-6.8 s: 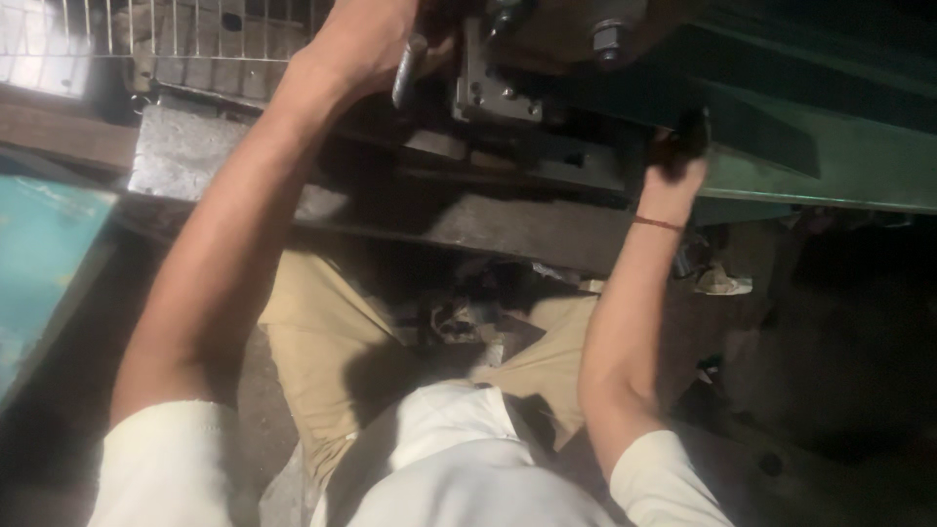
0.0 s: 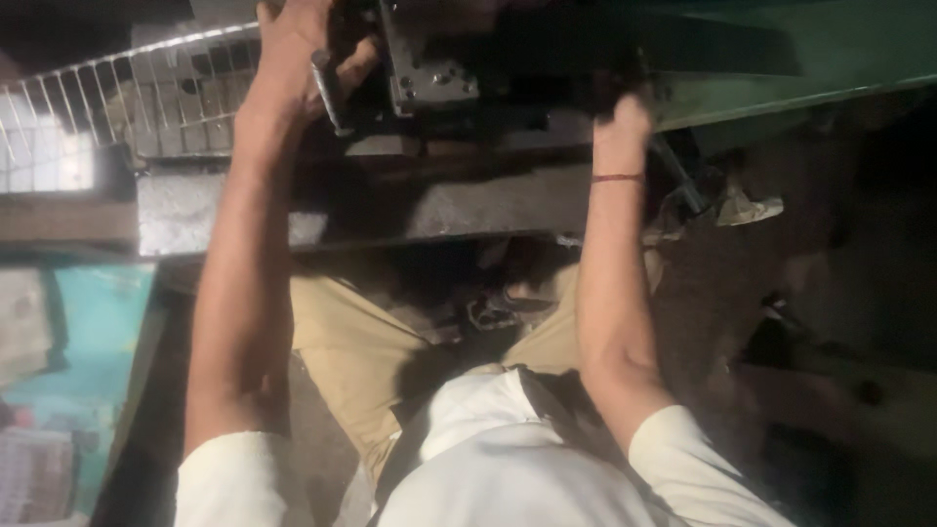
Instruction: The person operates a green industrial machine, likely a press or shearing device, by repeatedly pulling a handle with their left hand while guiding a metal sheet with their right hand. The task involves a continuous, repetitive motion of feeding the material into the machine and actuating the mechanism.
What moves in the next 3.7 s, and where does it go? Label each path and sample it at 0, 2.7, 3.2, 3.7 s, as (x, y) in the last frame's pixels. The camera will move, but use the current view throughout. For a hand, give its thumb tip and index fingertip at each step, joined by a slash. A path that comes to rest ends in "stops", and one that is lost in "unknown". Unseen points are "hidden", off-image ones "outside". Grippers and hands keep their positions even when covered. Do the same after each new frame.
right hand: (643, 60)/(635, 42) (636, 52)/(617, 34) (638, 55)/(615, 36) (644, 60)/(622, 42)

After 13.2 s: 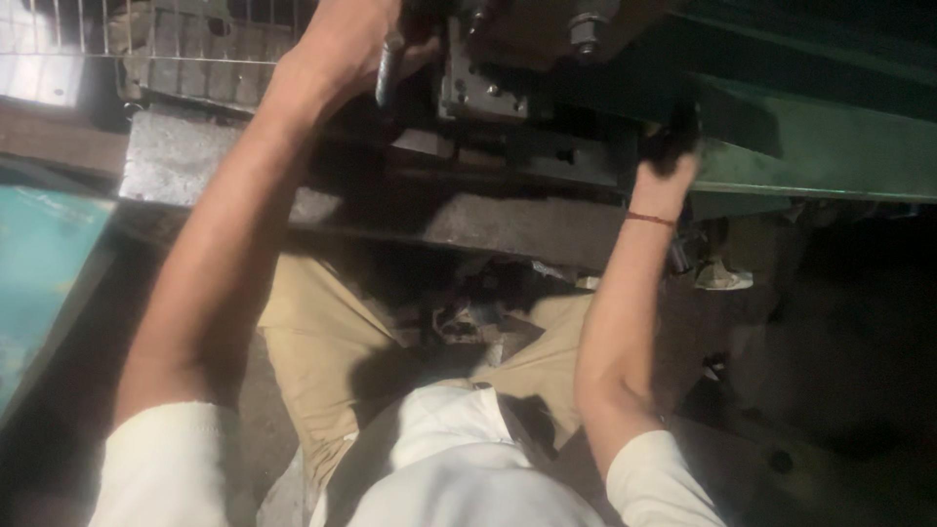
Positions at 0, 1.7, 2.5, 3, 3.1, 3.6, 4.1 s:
metal wire grid rack: (154, 28) (160, 15) (154, 25) (150, 32) (153, 31) (179, 40) (202, 48)
dark machine lever handle: (674, 139) (643, 127) (655, 128) (685, 132) (682, 134) (647, 133) (666, 135)
right hand: (703, 122)/(695, 94) (657, 103)/(656, 87) (681, 112)/(671, 98) (705, 104)/(691, 81) (710, 110)/(696, 85) (663, 112)/(663, 96) (688, 104)/(684, 79)

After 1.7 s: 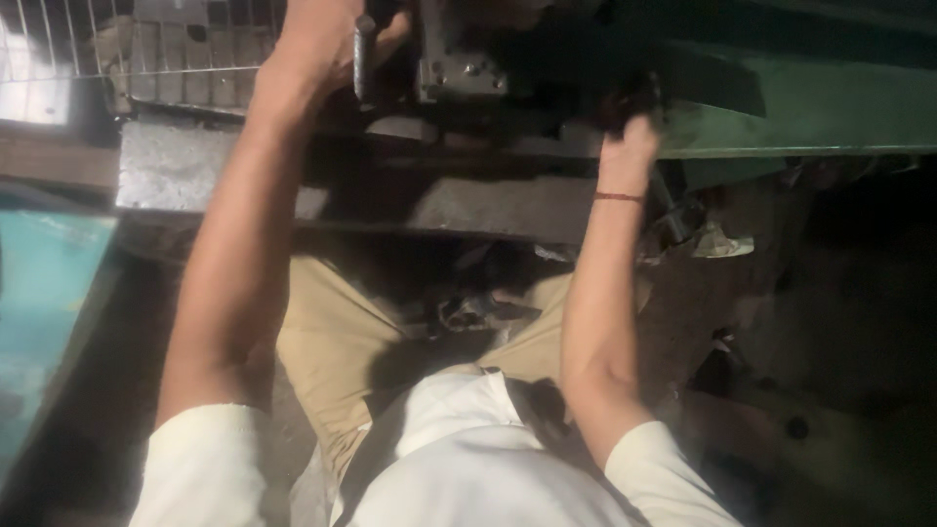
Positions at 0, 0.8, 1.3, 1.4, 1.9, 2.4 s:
metal wire grid rack: (143, 37) (139, 47) (135, 54) (136, 53) (164, 60) (187, 66)
dark machine lever handle: (637, 107) (649, 107) (678, 108) (675, 110) (641, 113) (660, 114)
right hand: (649, 82)/(648, 66) (674, 89)/(662, 75) (696, 78)/(680, 55) (702, 83)/(685, 59) (655, 89)/(654, 73) (680, 80)/(675, 55)

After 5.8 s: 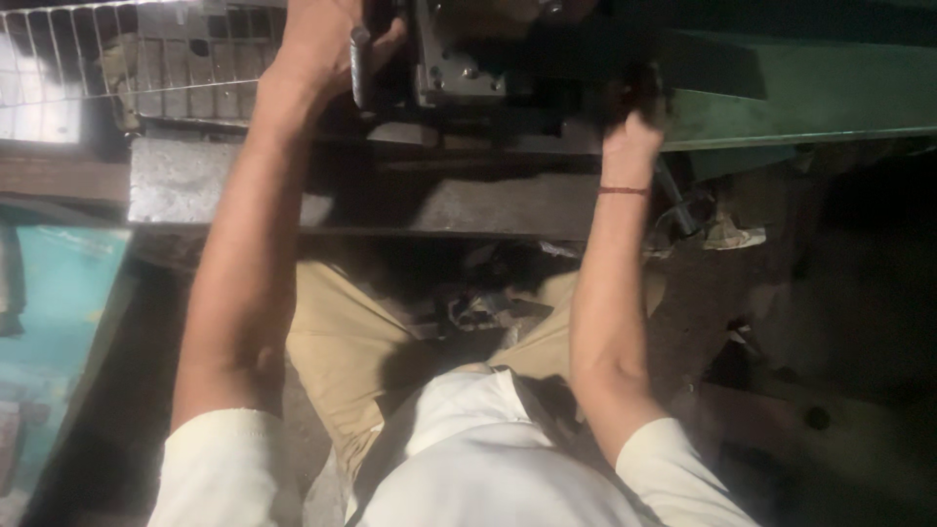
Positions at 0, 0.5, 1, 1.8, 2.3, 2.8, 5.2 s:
dark machine lever handle: (640, 97) (661, 112) (685, 102) (639, 111) (637, 106) (635, 106) (629, 99)
right hand: (652, 74)/(646, 60) (685, 88)/(675, 71) (711, 78)/(698, 54) (653, 90)/(651, 70) (648, 82)/(648, 76) (648, 85)/(643, 78) (642, 72)/(641, 60)

